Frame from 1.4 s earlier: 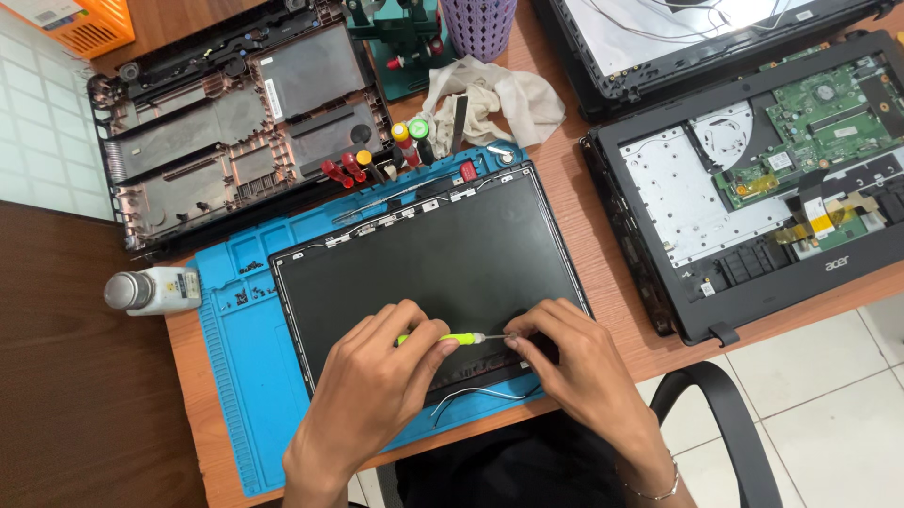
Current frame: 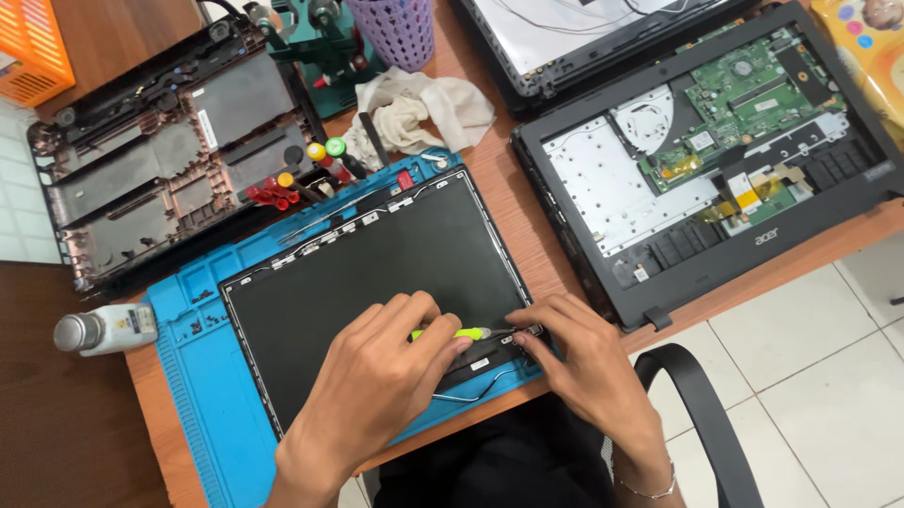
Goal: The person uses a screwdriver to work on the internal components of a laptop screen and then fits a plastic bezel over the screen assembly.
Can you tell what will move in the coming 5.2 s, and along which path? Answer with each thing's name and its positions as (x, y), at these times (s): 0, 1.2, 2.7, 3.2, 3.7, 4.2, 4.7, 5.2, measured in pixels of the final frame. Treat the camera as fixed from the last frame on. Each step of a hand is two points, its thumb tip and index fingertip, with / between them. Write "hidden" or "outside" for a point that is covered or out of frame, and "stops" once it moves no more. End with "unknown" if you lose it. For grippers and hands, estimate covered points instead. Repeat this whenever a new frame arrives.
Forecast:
neon green screwdriver: (460, 334) (492, 333) hidden hidden hidden hidden hidden hidden
left hand: (462, 345)/(442, 340) (496, 347)/(474, 337) (518, 358)/(519, 343) (511, 356)/(511, 347) (502, 339)/(498, 339) (515, 357)/(517, 345) (498, 351)/(493, 351) (499, 354)/(494, 354)
right hand: (514, 338)/(515, 320) (537, 344)/(538, 317) (598, 382)/(550, 302) (591, 347)/(566, 284) (595, 373)/(549, 283) (594, 370)/(554, 281) (594, 356)/(556, 285) (595, 359)/(556, 285)

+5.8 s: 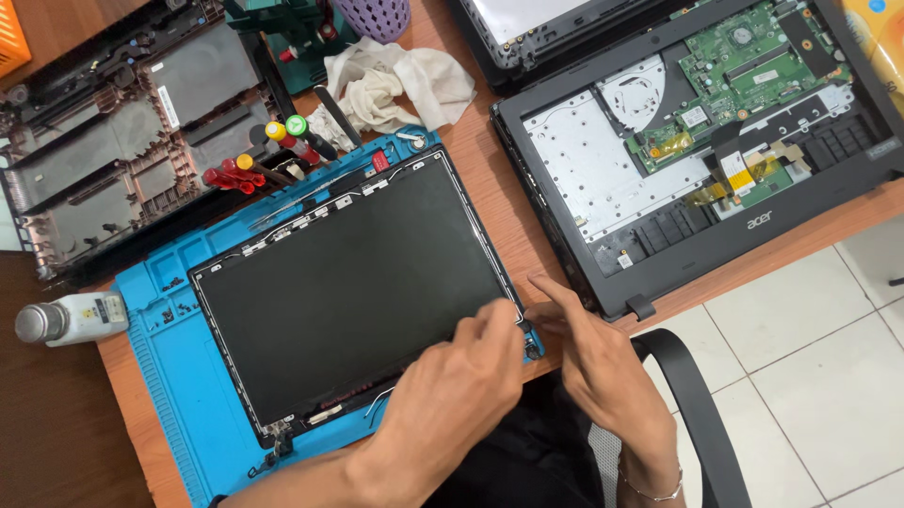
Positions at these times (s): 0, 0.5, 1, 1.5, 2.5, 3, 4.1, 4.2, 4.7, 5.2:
neon green screwdriver: hidden hidden hidden hidden hidden hidden hidden (464, 318) (427, 324) (352, 344)
left hand: (485, 350)/(478, 346) (494, 350)/(491, 342) (494, 344)/(486, 337) (520, 339)/(512, 323) (482, 329)/(476, 319) (479, 330)/(470, 318) (460, 342)/(467, 325) (444, 340)/(452, 330) (406, 349)/(426, 331) (351, 359)/(339, 352)
right hand: (576, 347)/(536, 271) (577, 348)/(539, 272) (577, 347)/(537, 272) (578, 351)/(540, 275) (578, 351)/(540, 275) (576, 348)/(537, 276) (568, 339)/(532, 279) (567, 342)/(531, 278) (553, 342)/(511, 278) (502, 324)/(476, 275)

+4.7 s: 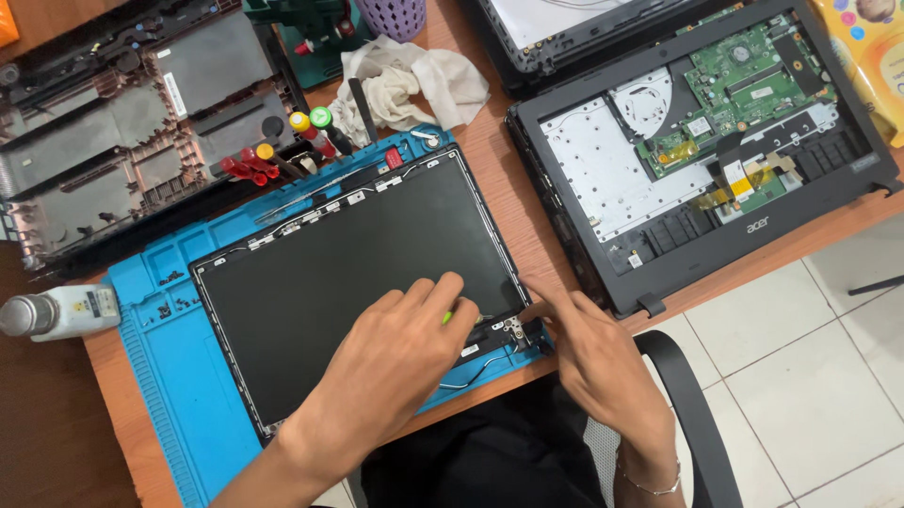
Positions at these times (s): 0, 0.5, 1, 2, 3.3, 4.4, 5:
neon green screwdriver: (448, 316) (375, 335) (158, 429) (64, 376) (176, 388) (267, 356) (297, 350)
left hand: (426, 341)/(447, 323) (373, 350)/(361, 343) (186, 423)/(159, 415) (56, 379)/(64, 370) (172, 391)/(175, 379) (271, 362)/(266, 347) (302, 355)/(293, 339)
right hand: (565, 336)/(526, 274) (521, 316)/(497, 269) (311, 356)/(293, 313) (188, 348)/(176, 312) (284, 345)/(283, 329) (358, 332)/(351, 306) (388, 320)/(385, 303)

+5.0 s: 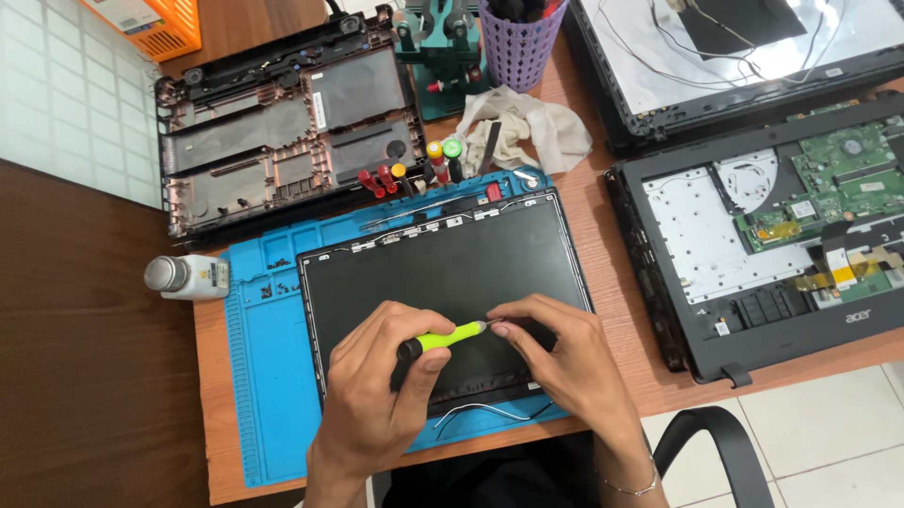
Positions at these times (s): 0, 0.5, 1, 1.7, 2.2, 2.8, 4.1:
neon green screwdriver: (442, 339) (469, 336) (496, 338) (549, 348) (588, 367) (597, 379) (589, 377)
left hand: (449, 344)/(438, 328) (479, 343)/(466, 326) (506, 344)/(492, 327) (567, 355)/(552, 341) (600, 374)/(586, 361) (578, 414)/(590, 397) (596, 385)/(586, 370)
right hand: (498, 330)/(496, 314) (514, 331)/(514, 315) (536, 329)/(535, 316) (615, 334)/(599, 306) (628, 346)/(601, 314) (631, 343)/(603, 317) (615, 355)/(596, 342)

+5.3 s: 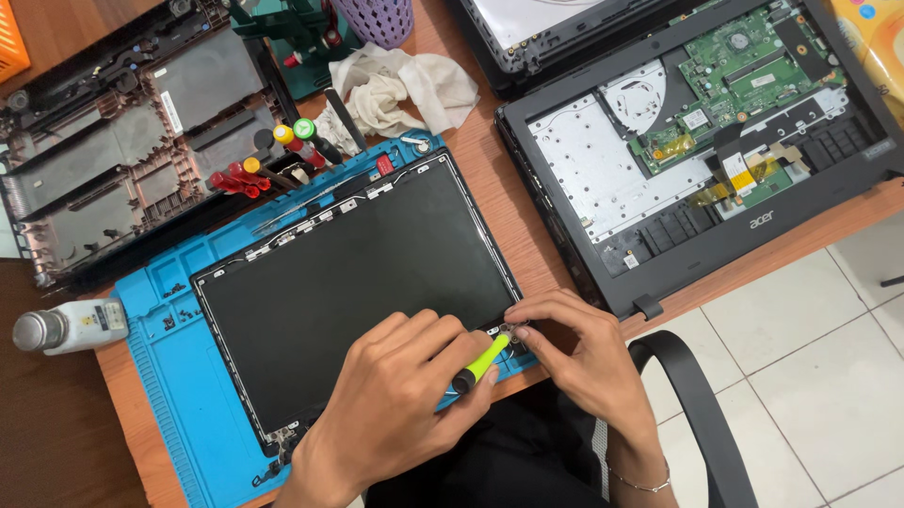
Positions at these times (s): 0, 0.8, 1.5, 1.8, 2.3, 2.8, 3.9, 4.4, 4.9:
neon green screwdriver: (483, 361) (480, 359) (486, 362) (492, 363) (502, 363) (478, 348) hidden hidden hidden
left hand: (491, 371)/(479, 354) (492, 371)/(477, 351) (495, 372)/(480, 356) (501, 373)/(486, 357) (501, 381)/(485, 372) (482, 369)/(482, 353) (493, 374)/(488, 366) (509, 354)/(478, 357) (500, 373)/(492, 367)
right hand: (517, 332)/(512, 316) (518, 333)/(516, 291) (547, 313)/(519, 283) (543, 310)/(517, 288) (538, 310)/(518, 289) (534, 309)/(516, 290) (559, 297)/(513, 291) stops

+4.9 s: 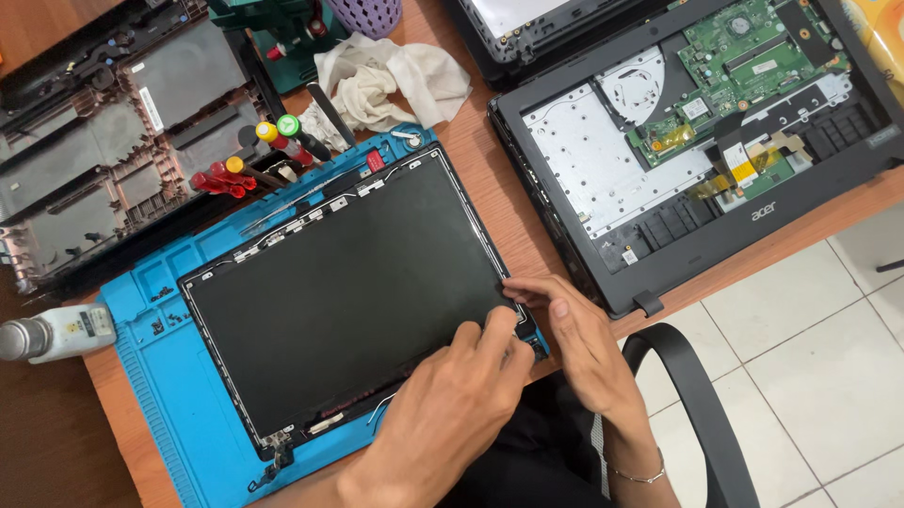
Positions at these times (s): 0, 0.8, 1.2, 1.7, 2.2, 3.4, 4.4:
neon green screwdriver: hidden hidden hidden hidden hidden (354, 351) (203, 410)
left hand: (497, 370)/(489, 364) (501, 374)/(491, 368) (493, 368)/(475, 367) (477, 356)/(466, 361) (497, 368)/(486, 358) (346, 359)/(339, 358) (218, 402)/(197, 398)
right hand: (557, 290)/(509, 285) (559, 290)/(508, 285) (556, 290)/(510, 287) (558, 291)/(510, 285) (555, 292)/(511, 285) (526, 294)/(500, 267) (331, 319)/(321, 274)

